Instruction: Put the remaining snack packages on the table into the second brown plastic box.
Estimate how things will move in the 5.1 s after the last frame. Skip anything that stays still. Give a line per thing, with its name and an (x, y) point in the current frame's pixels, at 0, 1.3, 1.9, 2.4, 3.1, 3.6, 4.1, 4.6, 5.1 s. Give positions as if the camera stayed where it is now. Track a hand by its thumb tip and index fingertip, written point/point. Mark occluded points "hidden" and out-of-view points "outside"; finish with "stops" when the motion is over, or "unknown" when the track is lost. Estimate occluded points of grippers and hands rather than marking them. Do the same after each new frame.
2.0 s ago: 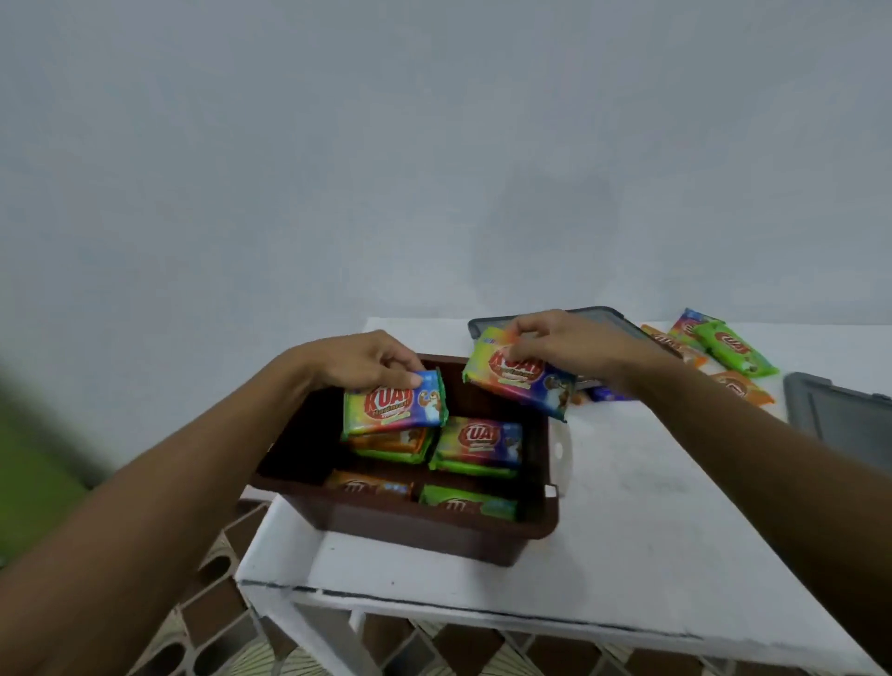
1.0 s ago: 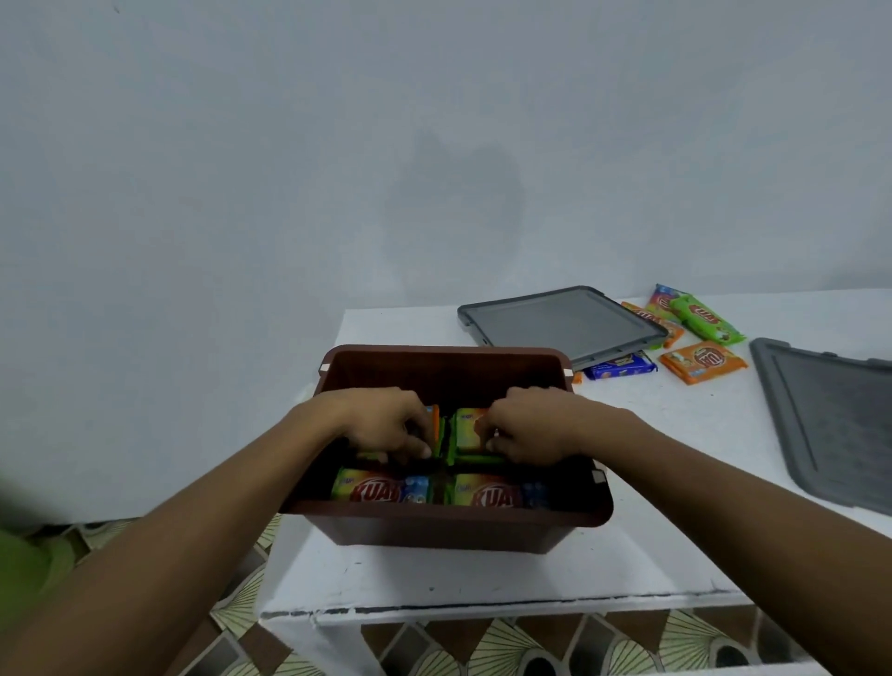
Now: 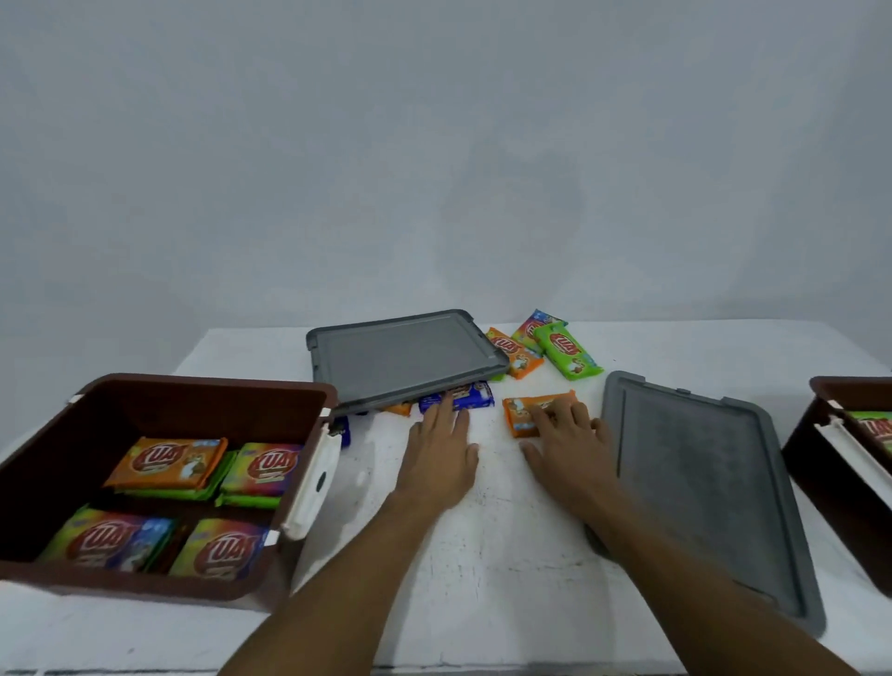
blue snack pack: (456, 397) (448, 406) (238, 368) (185, 452) (159, 463) (166, 452) stops
orange snack pack: (541, 413) (544, 416) (321, 373) (255, 452) (259, 462) stops
left hand: (476, 440)/(463, 403) (472, 391)/(443, 376) (229, 361)/(248, 347) (170, 450)/(201, 420) (194, 452)/(217, 429) (424, 383)/(426, 379) (507, 365)/(503, 335) (516, 350)/(499, 317) (512, 336)/(511, 313)
right hand: (523, 435)/(535, 399) (529, 388)/(534, 394) (313, 362)/(318, 336) (254, 422)/(257, 423) (246, 445)/(255, 440) (529, 416)/(525, 410) (561, 358)/(573, 340) (562, 355)/(571, 340) (575, 339)/(573, 331)

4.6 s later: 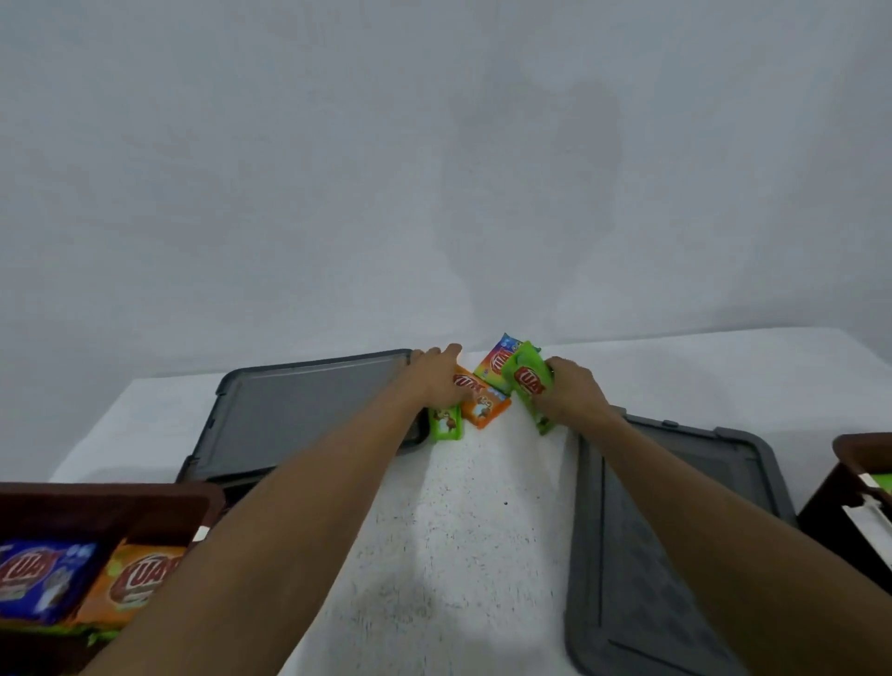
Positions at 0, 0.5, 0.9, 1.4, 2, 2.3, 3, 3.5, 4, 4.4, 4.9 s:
orange snack pack: (478, 397) (476, 383) (358, 358) outside outside outside outside stops
green snack pack: (534, 386) (548, 378) (494, 371) (86, 532) outside outside outside stops
green snack pack: (446, 422) (446, 422) (446, 422) (446, 422) (446, 422) (446, 422) (446, 422) (457, 429) (461, 432) (453, 397) (347, 385)
rainbow snack pack: (500, 361) (500, 361) (500, 361) (500, 361) (500, 361) (500, 361) (500, 361) (505, 365) (513, 395) (528, 395) (480, 381)
left hand: (477, 394)/(458, 351) (469, 378)/(467, 350) (358, 342)/(365, 333) outside outside/(5, 663) outside (219, 502)/(235, 498) (450, 448)/(443, 409) (492, 424)/(474, 416) (469, 362)/(466, 365) (360, 354)/(369, 363)
right hand: (530, 397)/(541, 376) (541, 382)/(540, 372) (473, 357)/(475, 362) (53, 528)/(74, 509) outside/(83, 653) outside/(79, 673) (390, 476)/(373, 488) (518, 399)/(508, 368) (520, 405)/(511, 364) (517, 415)/(518, 377) (444, 370)/(459, 360)

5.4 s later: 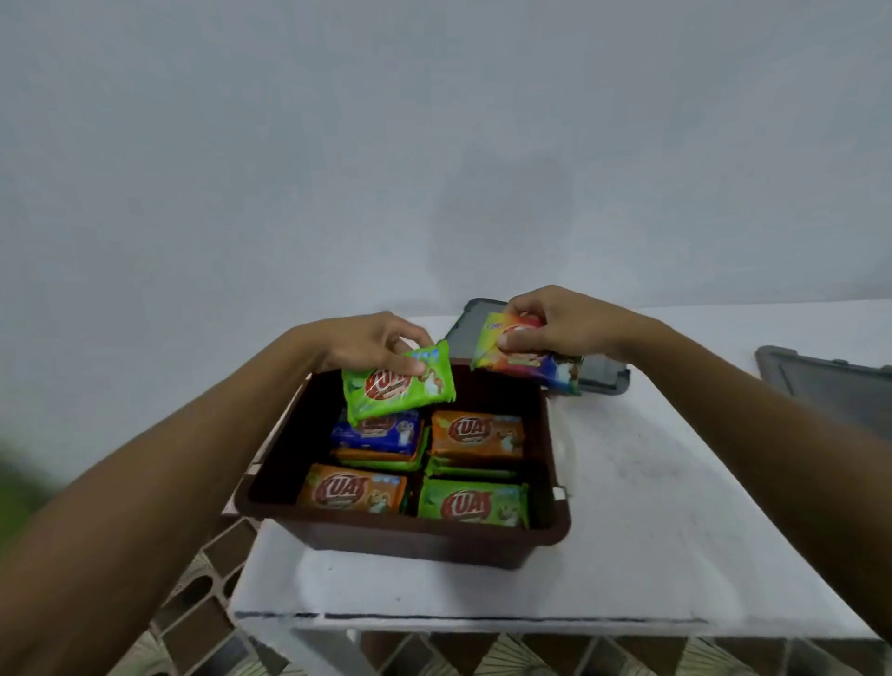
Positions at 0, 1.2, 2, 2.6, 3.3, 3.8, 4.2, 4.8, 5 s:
green snack pack: (399, 382) (374, 417) stops
rainbow snack pack: (527, 353) (478, 427) stops
rainbow snack pack: hidden hidden hidden (546, 336) (546, 336) (546, 336) (559, 336) (549, 305) (526, 290)
gray plastic lid: (537, 348) (537, 348) (660, 376) (652, 386) (717, 367) (825, 451) (800, 421) stops
left hand: (426, 369)/(429, 370) (428, 361)/(422, 359) (564, 332)/(571, 333) (546, 350)/(541, 337) (646, 301)/(630, 277) (740, 374)/(717, 337) (566, 339)/(556, 318) (560, 280)/(558, 307) (538, 278)/(536, 281)
right hand: (497, 338)/(502, 337) (489, 338)/(493, 347) (599, 360)/(591, 330) (618, 338)/(621, 313) (740, 291)/(752, 311) (842, 389)/(861, 381) (655, 348)/(647, 330) (599, 366)/(610, 330) (592, 324)/(601, 321)

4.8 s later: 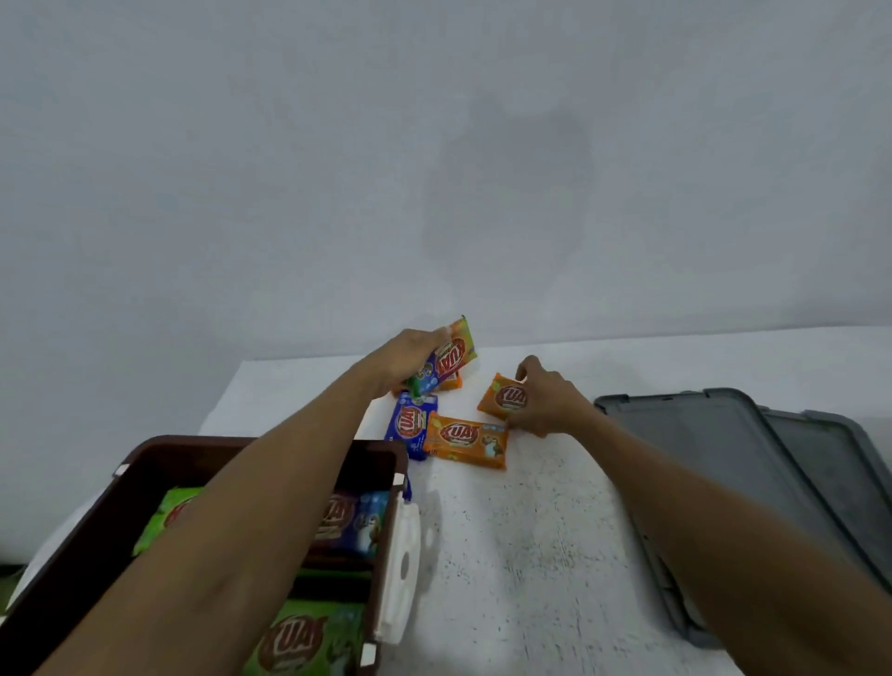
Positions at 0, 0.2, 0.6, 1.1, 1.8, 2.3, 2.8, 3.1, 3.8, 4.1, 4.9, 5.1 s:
rainbow snack pack: (442, 357) (404, 347) (228, 446) (169, 604) (160, 615) stops
orange snack pack: (513, 401) (504, 384) (338, 467) (297, 620) (309, 627) stops
orange snack pack: (449, 382) (449, 382) (449, 382) (449, 382) (449, 382) (426, 376) (432, 377) (412, 338) (220, 439) (197, 517) (191, 514) (187, 513)
orange snack pack: (467, 440) (467, 440) (467, 440) (467, 440) (464, 441) (462, 441) (478, 430) (485, 410) (317, 473) (318, 522) stops
left hand: (450, 330)/(452, 359) (412, 336)/(417, 336) (238, 440)/(251, 432) (168, 599)/(223, 573) (246, 490)/(273, 476) (398, 379)/(400, 373) (424, 389)/(424, 365) (404, 358)/(399, 334) (229, 431)/(241, 410) (221, 508)/(226, 488) (197, 543)/(233, 479) (224, 518)/(230, 467)
right hand: (501, 422)/(518, 378) (481, 385)/(498, 375) (301, 459)/(323, 449) (267, 614)/(288, 584) (310, 487)/(309, 489) (464, 441)/(463, 424) (462, 440)/(464, 400) (462, 413)/(470, 383) (283, 464)/(297, 441) (292, 505)/(294, 480) (291, 477)/(300, 478) (317, 422)/(318, 435)

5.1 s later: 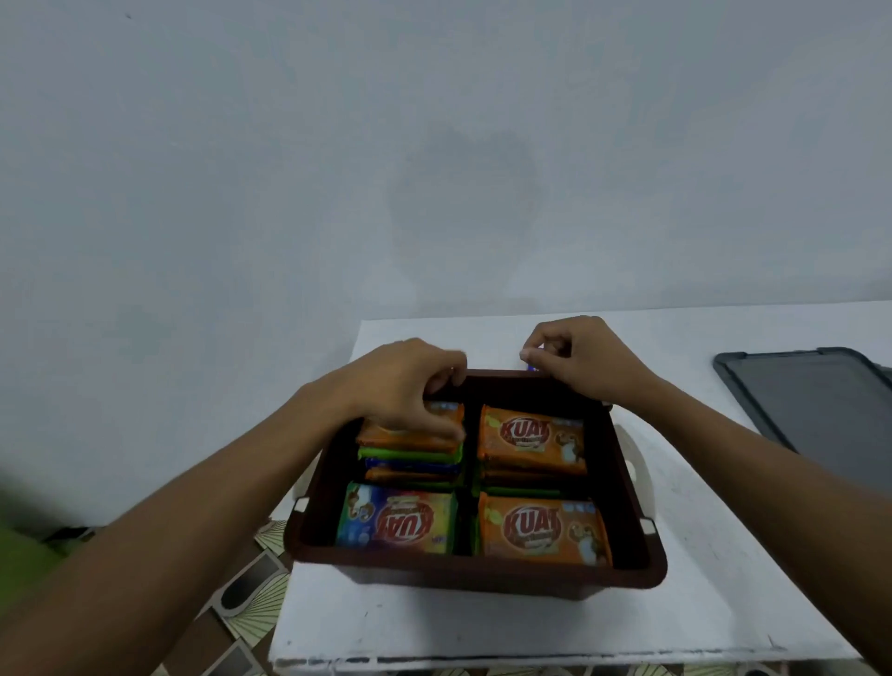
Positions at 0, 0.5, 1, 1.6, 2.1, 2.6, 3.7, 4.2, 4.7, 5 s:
blue snack pack: (537, 357) (547, 371) (566, 354) (566, 368) (569, 369) (526, 361) (484, 358) (505, 369) (479, 317) (436, 307)
blue snack pack: (526, 401) (526, 401) (526, 401) (526, 401) (526, 401) (526, 401) (532, 402) (572, 383) (586, 335) (568, 328)
left hand: (463, 429)/(455, 388) (520, 338)/(507, 325) (522, 345)/(510, 338) (529, 388)/(512, 369) (545, 371)/(530, 352) (518, 368)/(518, 340) (482, 367)/(479, 337) (514, 369)/(508, 341) (496, 323)/(490, 303) (454, 300)/(458, 282)
right hand: (525, 352)/(528, 363) (549, 352)/(543, 340) (565, 346)/(579, 328) (564, 357)/(577, 346) (567, 367)/(567, 339) (579, 343)/(579, 340) (568, 396)/(563, 390) (573, 380)/(569, 364) (576, 338)/(576, 320) (565, 300)/(581, 282)

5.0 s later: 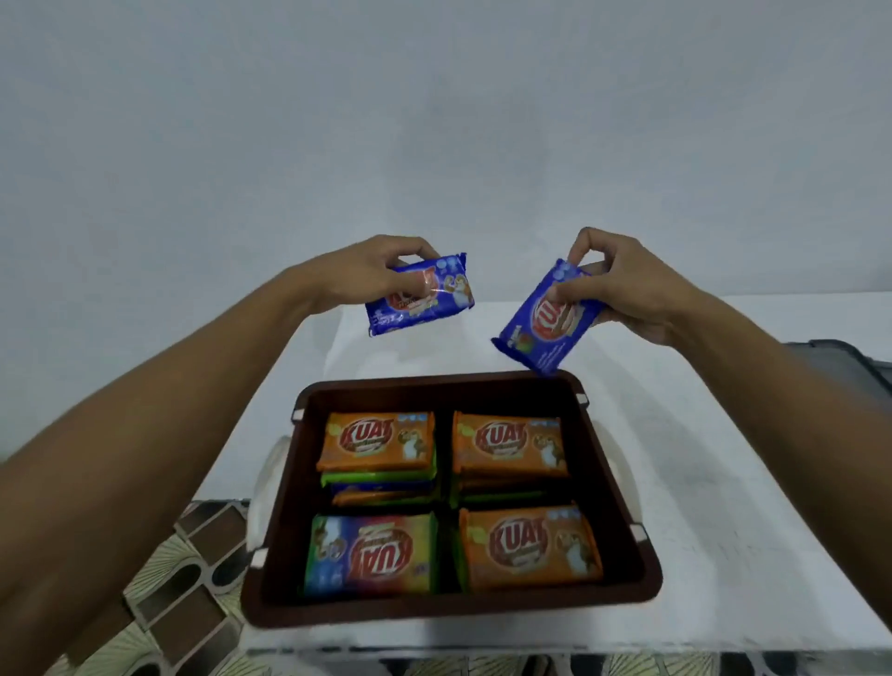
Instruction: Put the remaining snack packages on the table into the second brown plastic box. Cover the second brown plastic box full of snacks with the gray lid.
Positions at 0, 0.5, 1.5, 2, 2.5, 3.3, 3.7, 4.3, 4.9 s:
blue snack pack: (420, 293) (399, 495) (515, 442) stops
blue snack pack: (551, 318) (525, 528) (664, 455) stops
gray plastic lid: (843, 369) (843, 369) (843, 369) (843, 369) (843, 369) (778, 400) (777, 241) (601, 252) (590, 315)
brown plastic box: (450, 499) (450, 499) (527, 471) (592, 428) (585, 424) stops
left hand: (433, 286)/(438, 268) (403, 514)/(426, 493) (433, 385)/(423, 358) (529, 369)/(511, 333) (784, 354)/(755, 332) (820, 313)/(760, 292) (804, 144)/(736, 155) (473, 142)/(535, 210) (486, 342)/(493, 283)
right hand: (548, 289)/(566, 270) (518, 508)/(508, 487) (598, 389)/(602, 360) (667, 352)/(669, 323) (885, 454)/(886, 444) outside outside (888, 129)/(809, 165) (805, 321)/(773, 271)

